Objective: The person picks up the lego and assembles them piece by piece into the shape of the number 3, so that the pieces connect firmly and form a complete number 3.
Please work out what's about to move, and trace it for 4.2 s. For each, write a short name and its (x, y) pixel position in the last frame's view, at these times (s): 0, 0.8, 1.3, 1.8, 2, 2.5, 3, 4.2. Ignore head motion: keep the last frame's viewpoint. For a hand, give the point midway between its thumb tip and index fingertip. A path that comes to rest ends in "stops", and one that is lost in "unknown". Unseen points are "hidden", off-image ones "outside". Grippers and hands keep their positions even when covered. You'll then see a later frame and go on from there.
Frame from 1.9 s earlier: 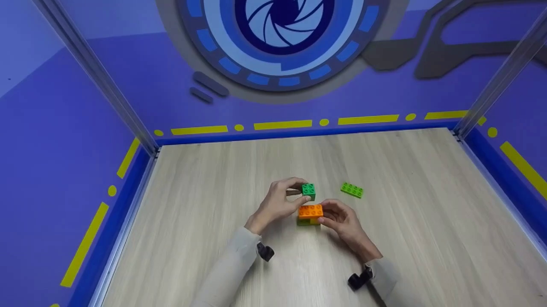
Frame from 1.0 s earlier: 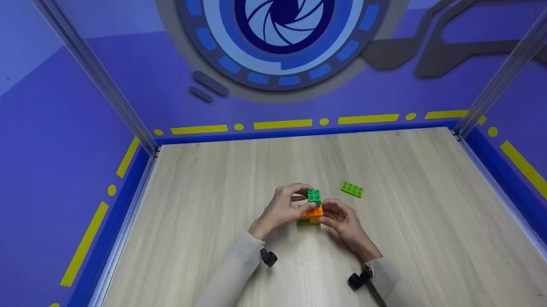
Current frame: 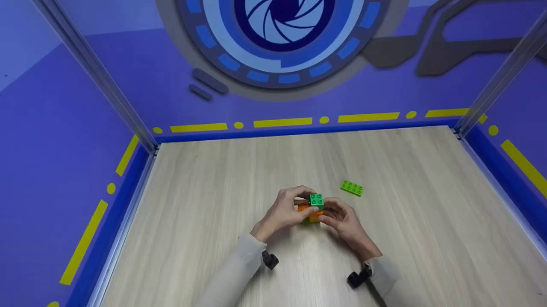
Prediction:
left hand: (321, 206) (321, 208) (322, 208) (321, 208) (321, 209) (320, 210) (320, 208) (308, 212)

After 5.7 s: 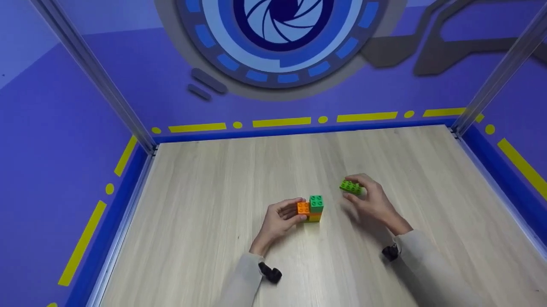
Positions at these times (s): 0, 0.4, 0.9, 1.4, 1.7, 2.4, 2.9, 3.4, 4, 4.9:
lime green flat lego plate: (350, 187) (350, 187) (351, 186) (350, 185) (350, 183) (346, 177) (347, 170) (343, 172) (333, 176) (322, 183)
right hand: (347, 190) (352, 187) (352, 188) (351, 188) (351, 186) (350, 181) (348, 175) (343, 176) (333, 181) (323, 189)

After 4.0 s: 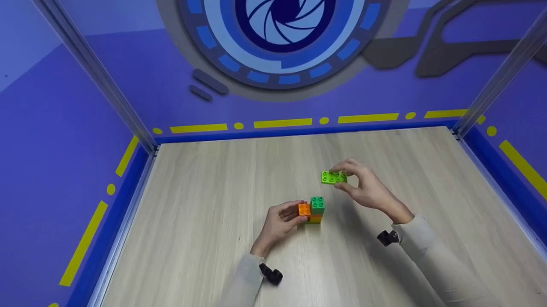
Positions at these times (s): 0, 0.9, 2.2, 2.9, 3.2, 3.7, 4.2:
lime green flat lego plate: (334, 177) (323, 185) (312, 195) (312, 200) stops
right hand: (334, 183) (324, 190) (314, 200) (314, 204) stops

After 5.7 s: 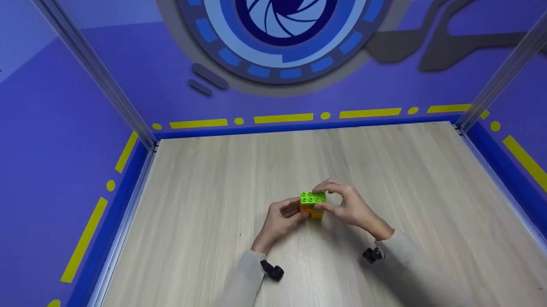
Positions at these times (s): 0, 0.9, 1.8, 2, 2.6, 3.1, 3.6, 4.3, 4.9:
green square lego brick: (318, 206) (318, 206) (320, 206) (320, 204) (320, 200) (317, 196) (317, 189) (314, 186) (313, 186)
lime green flat lego plate: (313, 198) (313, 197) (313, 198) (314, 197) (313, 190) (310, 185) (310, 178) stops

